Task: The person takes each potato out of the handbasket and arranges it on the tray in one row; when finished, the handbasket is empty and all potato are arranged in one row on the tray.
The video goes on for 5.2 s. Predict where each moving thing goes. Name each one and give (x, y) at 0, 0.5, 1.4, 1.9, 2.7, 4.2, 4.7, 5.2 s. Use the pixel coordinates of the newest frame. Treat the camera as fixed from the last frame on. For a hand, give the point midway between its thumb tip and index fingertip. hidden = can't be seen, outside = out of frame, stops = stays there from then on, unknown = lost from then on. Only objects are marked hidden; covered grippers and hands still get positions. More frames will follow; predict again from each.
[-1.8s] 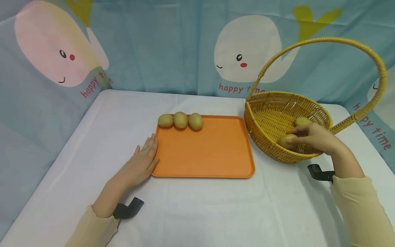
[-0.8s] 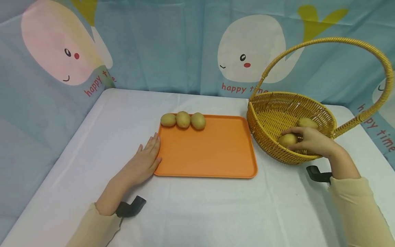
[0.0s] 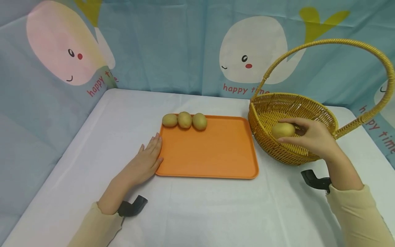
yellow-brown potato: (283, 130) (269, 126) (217, 123) (217, 127) (219, 124) (215, 123) stops
right hand: (277, 132) (262, 127) (210, 123) (210, 128) (214, 124) (213, 121) stops

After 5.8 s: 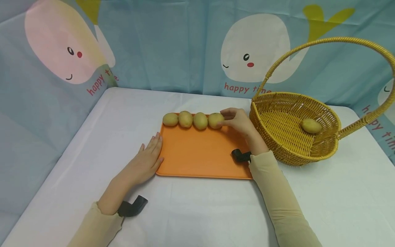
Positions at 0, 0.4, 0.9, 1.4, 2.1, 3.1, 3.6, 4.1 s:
yellow-brown potato: (311, 126) (311, 126) (311, 126) (311, 126) (311, 126) (311, 126) (299, 135) (297, 134)
right hand: (215, 118) (217, 114) (238, 103) (276, 102) (299, 108) (303, 117) (290, 126) (292, 133)

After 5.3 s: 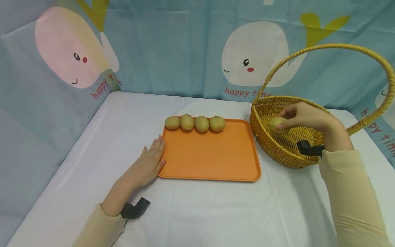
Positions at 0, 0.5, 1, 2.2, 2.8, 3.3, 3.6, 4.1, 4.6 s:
yellow-brown potato: (279, 125) (265, 121) (240, 132) (234, 139) (234, 136) (233, 133) (232, 131) stops
right hand: (275, 124) (260, 121) (234, 133) (228, 137) (233, 135) (231, 132) (230, 130) stops

